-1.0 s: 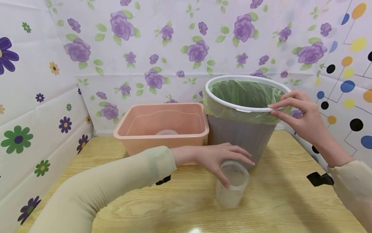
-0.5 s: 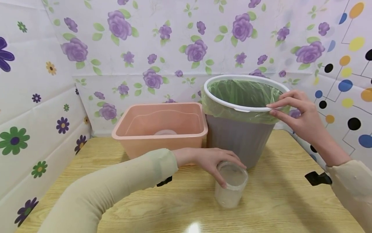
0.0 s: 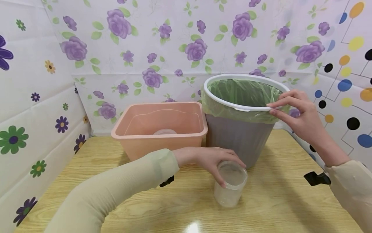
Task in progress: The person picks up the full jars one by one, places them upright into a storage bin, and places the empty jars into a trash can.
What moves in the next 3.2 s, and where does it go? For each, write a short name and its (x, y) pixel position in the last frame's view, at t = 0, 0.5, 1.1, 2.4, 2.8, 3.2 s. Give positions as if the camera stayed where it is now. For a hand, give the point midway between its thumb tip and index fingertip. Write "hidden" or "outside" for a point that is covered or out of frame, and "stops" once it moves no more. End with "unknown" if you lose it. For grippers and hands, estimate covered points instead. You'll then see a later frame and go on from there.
clear plastic jar: (230, 185) (230, 185) (233, 178) (208, 130) (201, 109) (199, 78)
left hand: (232, 175) (233, 176) (235, 170) (209, 114) (202, 92) (201, 62)

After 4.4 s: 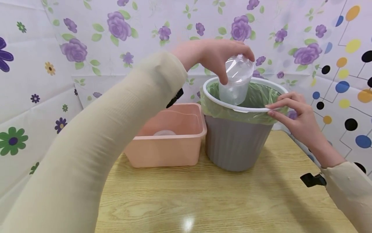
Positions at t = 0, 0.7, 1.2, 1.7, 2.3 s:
clear plastic jar: (235, 80) (236, 93) (235, 93) (233, 90) hidden
left hand: (235, 74) (235, 89) (234, 87) (232, 83) (230, 78)

